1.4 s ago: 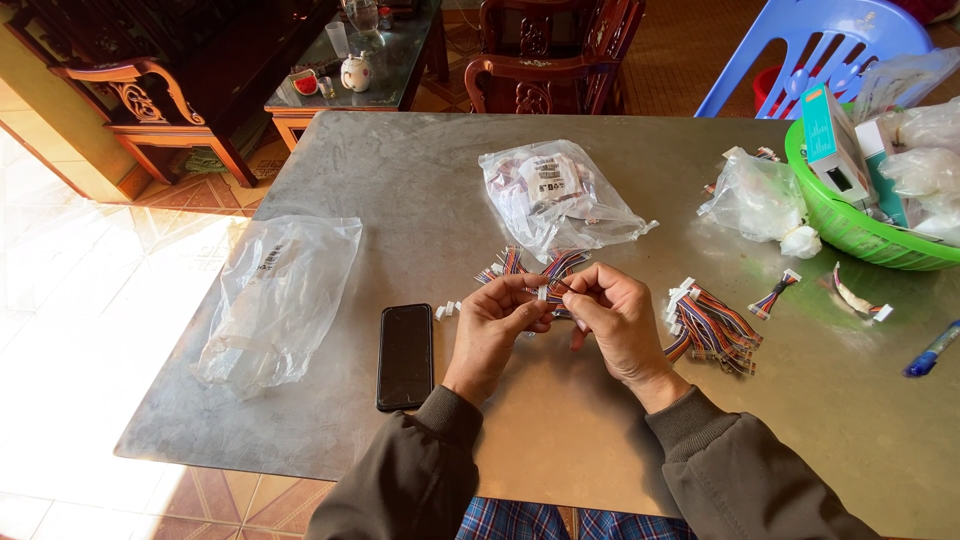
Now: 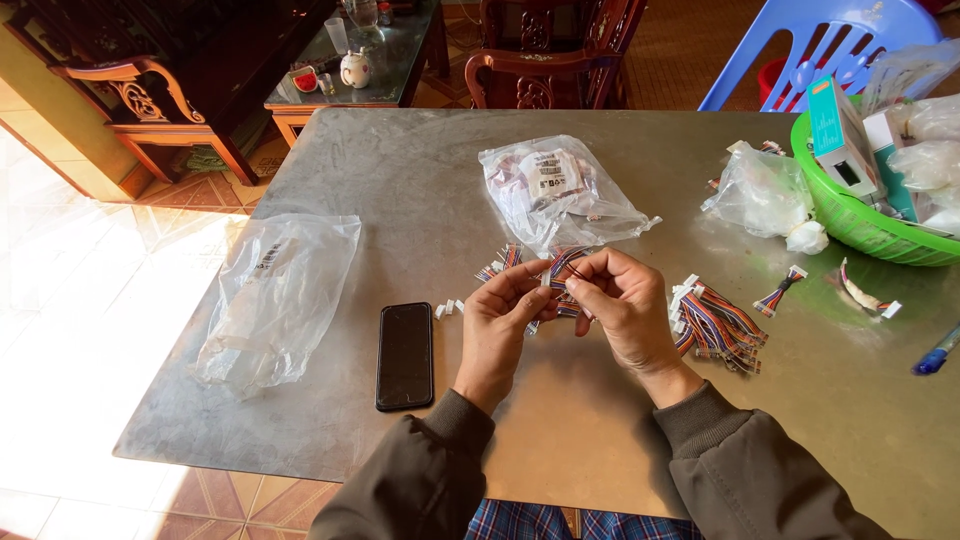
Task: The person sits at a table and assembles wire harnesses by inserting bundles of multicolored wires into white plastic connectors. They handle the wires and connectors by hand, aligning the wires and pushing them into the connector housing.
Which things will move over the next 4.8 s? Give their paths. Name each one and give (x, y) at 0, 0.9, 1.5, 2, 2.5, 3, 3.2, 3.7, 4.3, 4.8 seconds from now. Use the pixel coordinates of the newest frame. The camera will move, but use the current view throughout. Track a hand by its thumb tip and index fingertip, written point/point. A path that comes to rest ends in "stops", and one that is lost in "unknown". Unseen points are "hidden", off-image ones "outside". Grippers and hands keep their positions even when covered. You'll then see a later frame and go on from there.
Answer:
left hand: (547, 288)/(546, 262) (542, 295)/(541, 268) (542, 295)/(541, 268) (542, 295)/(540, 269) (544, 296)/(543, 273) (539, 290)/(533, 278) (540, 290)/(535, 279) (542, 286)/(537, 281) (543, 289)/(542, 285) (547, 301)/(547, 278)
right hand: (569, 283)/(572, 285) (564, 286)/(567, 288) (561, 283)/(562, 288) (558, 286)/(562, 290) (558, 288)/(559, 289) (561, 285)/(553, 285) (557, 293)/(553, 292) (555, 295)/(554, 296) (557, 292)/(560, 293) (571, 288)/(574, 291)

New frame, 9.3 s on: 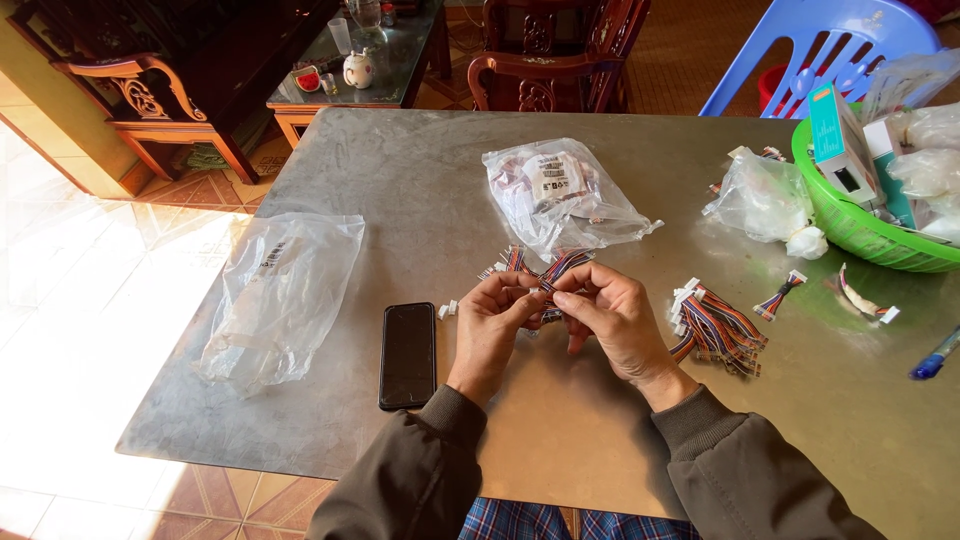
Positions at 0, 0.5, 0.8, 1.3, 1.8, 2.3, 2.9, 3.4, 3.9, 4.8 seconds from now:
right hand: (557, 295)/(552, 291) (554, 300)/(552, 295) (555, 300)/(555, 295) (567, 291)/(568, 294) (574, 293)/(577, 297) (568, 294)/(573, 297) (568, 294)/(574, 297) (568, 294)/(574, 297) (565, 295)/(571, 298) (562, 293)/(565, 295)

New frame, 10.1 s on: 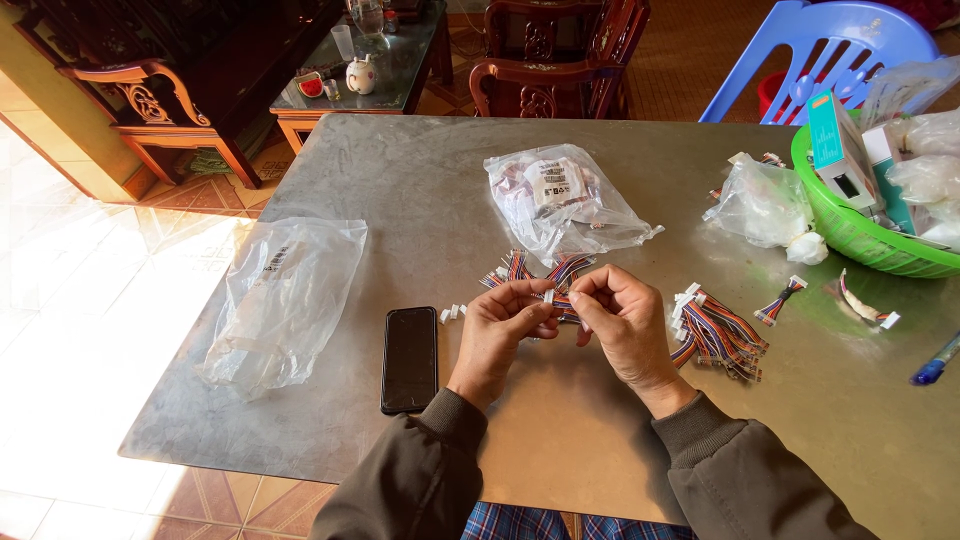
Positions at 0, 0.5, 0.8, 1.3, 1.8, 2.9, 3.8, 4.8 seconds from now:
multicolored wire harness with white connector: (564, 297) (564, 297) (562, 298) (561, 297) (560, 299) (554, 298) (689, 305) (718, 327)
left hand: (550, 307)/(552, 285) (550, 307)/(552, 284) (549, 308)/(551, 285) (548, 307)/(550, 284) (548, 306)/(551, 283) (540, 295)/(546, 291) (502, 275)/(516, 277) (504, 278)/(514, 275)
right hand: (573, 297)/(575, 302) (572, 293)/(573, 303) (569, 297)/(572, 303) (566, 294)/(568, 303) (565, 295)/(567, 305) (562, 301)/(558, 305) (690, 306)/(691, 300) (580, 328)/(572, 320)

